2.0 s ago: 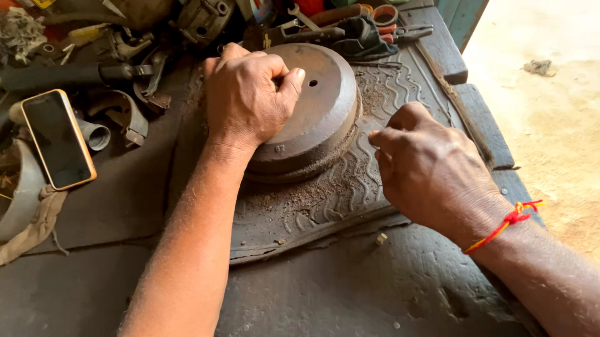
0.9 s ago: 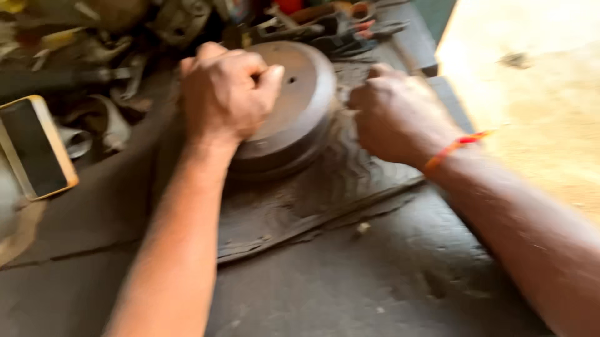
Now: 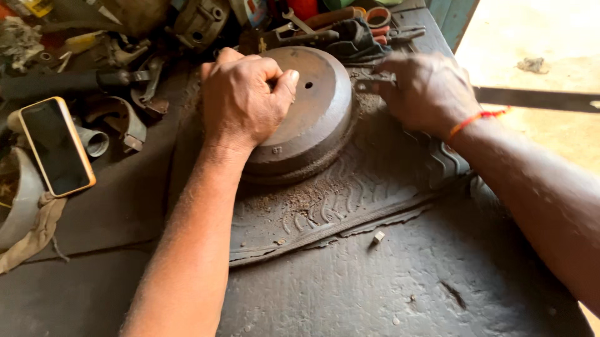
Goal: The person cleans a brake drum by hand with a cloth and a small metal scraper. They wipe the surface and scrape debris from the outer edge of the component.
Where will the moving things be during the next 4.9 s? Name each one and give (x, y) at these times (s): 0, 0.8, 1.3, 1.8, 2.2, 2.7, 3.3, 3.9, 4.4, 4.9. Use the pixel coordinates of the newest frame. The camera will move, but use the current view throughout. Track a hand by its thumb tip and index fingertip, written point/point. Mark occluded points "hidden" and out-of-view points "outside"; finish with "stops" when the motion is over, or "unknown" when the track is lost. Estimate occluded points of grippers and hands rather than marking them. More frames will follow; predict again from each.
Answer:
long flat metal scraper blade: (483, 95) (484, 127) (499, 140) (494, 146) (503, 134) (492, 119) (496, 126) (494, 137) (489, 149) (500, 145)
left hand: (295, 74)/(281, 87) (296, 74)/(279, 89) (299, 73)/(279, 92) (296, 68)/(276, 83) (297, 64)/(275, 84) (297, 67)/(278, 84) (293, 67)/(276, 83) (294, 66)/(275, 86) (295, 63)/(273, 83) (302, 63)/(272, 82)
right hand: (371, 86)/(378, 73) (375, 106)/(367, 107) (380, 105)/(373, 104) (375, 116)/(372, 116) (375, 98)/(378, 97) (388, 91)/(396, 77) (384, 110)/(393, 118) (384, 133)/(389, 131) (376, 128)/(378, 134) (383, 137)/(379, 135)

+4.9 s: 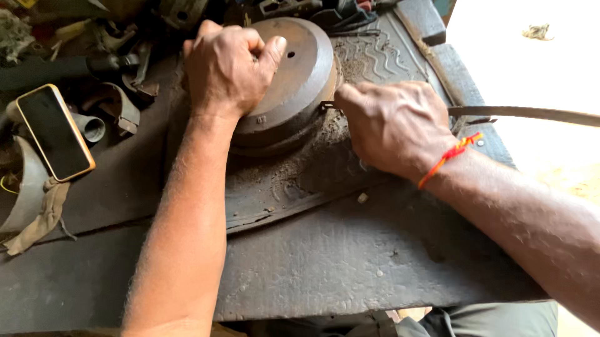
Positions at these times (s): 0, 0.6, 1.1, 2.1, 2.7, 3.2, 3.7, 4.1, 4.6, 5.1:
round metal brake drum: (274, 87) (274, 84) (275, 84) (277, 86) (277, 86) (276, 87) (272, 85) (267, 86) (284, 89) (287, 82)
long flat metal scraper blade: (469, 110) (465, 110) (466, 102) (468, 113) (463, 116) (473, 134) (488, 114) (483, 120) (481, 104) (479, 98)
small dirty cloth wad: hidden (256, 58) (256, 58) (258, 58) (258, 61) (259, 60) (190, 41) (184, 47) (201, 57) (263, 56)
left hand: (284, 42)/(258, 62) (283, 52)/(260, 63) (282, 51)/(260, 66) (280, 50)/(257, 70) (283, 54)/(258, 71) (279, 53)/(259, 70) (309, 81)/(254, 84) (314, 66)/(250, 65) (326, 59)/(266, 62) (288, 51)/(268, 59)
right hand: (363, 109)/(360, 108) (353, 87)/(355, 94) (360, 71)/(367, 56) (352, 83)/(350, 80) (344, 97)/(344, 85) (376, 113)/(374, 110) (376, 79)/(380, 56) (370, 75)/(377, 51) (374, 72)/(367, 48) (369, 67)/(360, 68)

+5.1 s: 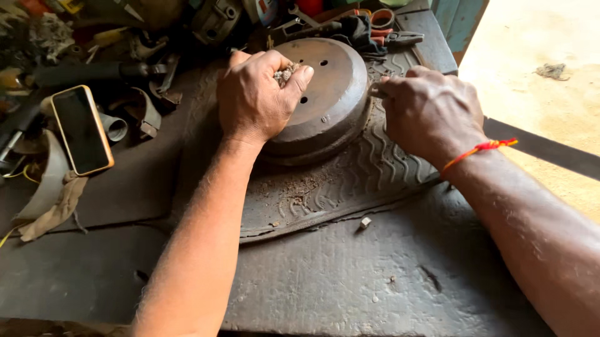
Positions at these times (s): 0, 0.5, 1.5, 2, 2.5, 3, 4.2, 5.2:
long flat metal scraper blade: (495, 129) (493, 150) (495, 155) (484, 170) (506, 152) (494, 95) (500, 138) (484, 113)
right hand: (387, 91)/(377, 91) (381, 115)/(379, 110) (380, 121)/(375, 115) (366, 133)/(363, 123) (389, 121)/(386, 102) (381, 78)/(376, 70) (394, 96)/(395, 92) (380, 79)/(393, 85)

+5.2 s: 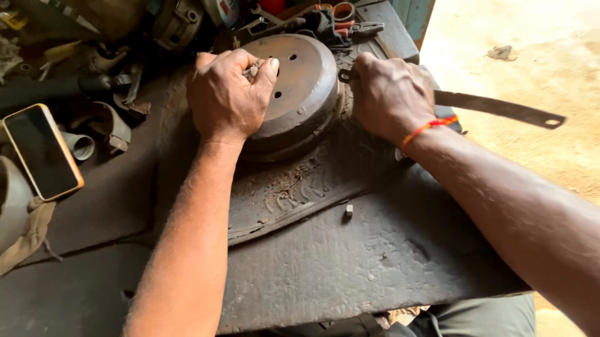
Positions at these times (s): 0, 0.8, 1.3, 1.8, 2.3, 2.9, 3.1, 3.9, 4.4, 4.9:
long flat metal scraper blade: (452, 99) (464, 107) (462, 117) (463, 128) (468, 128) (459, 124) (455, 134) (482, 121) (458, 88) (469, 146)
right hand: (353, 74)/(366, 79) (367, 109)/(371, 117) (371, 113)/(376, 124) (348, 124)/(372, 124) (368, 105)/(378, 118) (358, 85)/(366, 88) (349, 118)/(352, 115) (377, 79)/(366, 73) (358, 71)/(357, 65) (357, 103)/(365, 106)

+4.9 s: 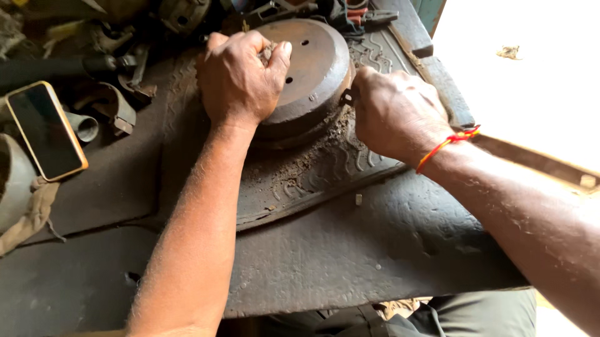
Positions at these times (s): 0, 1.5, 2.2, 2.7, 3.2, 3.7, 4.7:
long flat metal scraper blade: (476, 139) (469, 151) (466, 142) (463, 147) (464, 141) (418, 57) (414, 48)
right hand: (364, 93)/(372, 97) (366, 112)/(358, 103) (375, 95)/(372, 95) (372, 102)/(365, 92) (365, 114)/(356, 111) (370, 77)/(363, 71) (388, 72)/(376, 66)

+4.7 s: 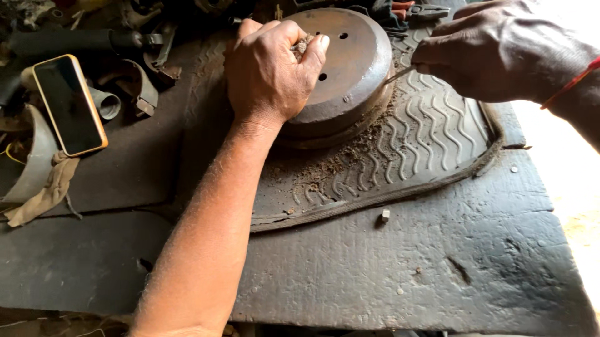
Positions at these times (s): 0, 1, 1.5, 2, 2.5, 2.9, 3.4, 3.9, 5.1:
long flat metal scraper blade: (469, 42) (492, 41) (463, 45) (458, 47) (454, 52) (459, 50) (481, 55) (495, 63) (505, 62)
right hand: (433, 68)/(420, 60) (417, 79)/(419, 78) (430, 68)/(418, 63) (422, 71)/(421, 71) (405, 90)/(399, 83) (403, 85)/(403, 82) (407, 89)/(409, 90) (407, 105)/(407, 100) (401, 91)/(409, 96)

